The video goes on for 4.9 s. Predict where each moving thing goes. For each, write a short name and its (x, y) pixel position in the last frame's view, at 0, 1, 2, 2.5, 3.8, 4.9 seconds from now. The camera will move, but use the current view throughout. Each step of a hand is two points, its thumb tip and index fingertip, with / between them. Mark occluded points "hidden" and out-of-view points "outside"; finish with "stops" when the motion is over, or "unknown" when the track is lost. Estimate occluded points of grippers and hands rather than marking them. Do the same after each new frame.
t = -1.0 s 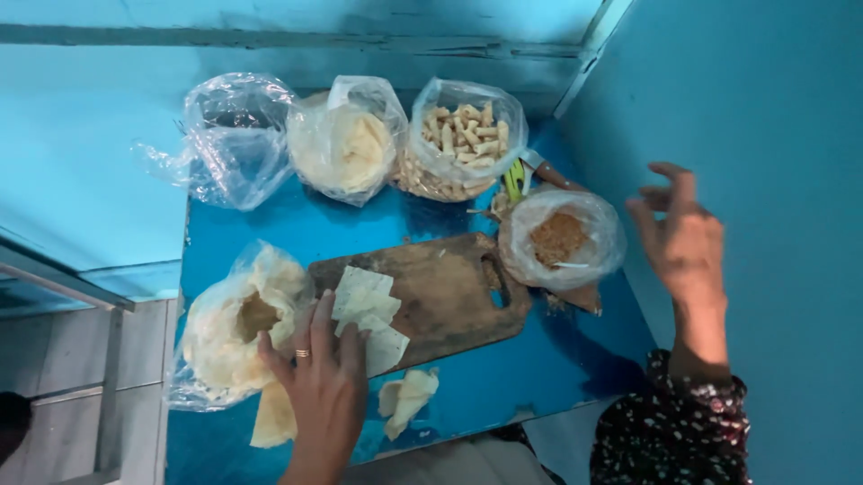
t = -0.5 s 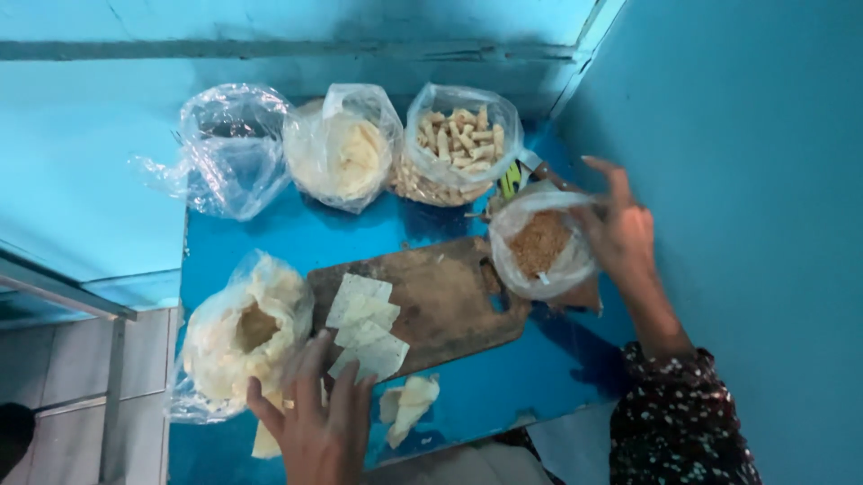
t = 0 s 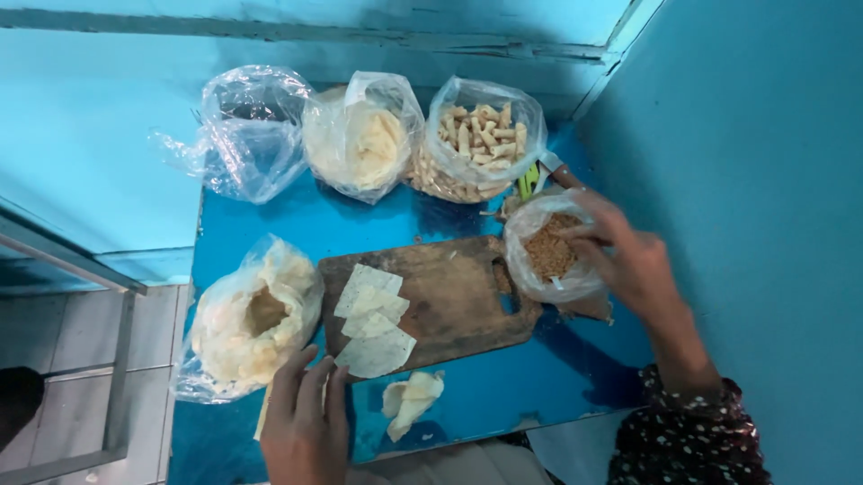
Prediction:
clear plastic bag of brown filling: (554, 248) (535, 253) stops
thin pale pastry wrapper: (375, 353) (375, 353) (390, 348) (390, 343) (386, 334) (384, 336)
left hand: (338, 370)/(328, 359) (331, 372)/(322, 356) (346, 384)/(343, 358) (353, 382)/(353, 334) (351, 356)/(345, 345) (362, 364)/(358, 353)
right hand: (574, 249)/(579, 198) (363, 360)/(354, 308) (402, 352)/(376, 322) (401, 366)/(377, 350) (381, 344)/(380, 298) (387, 355)/(382, 341)

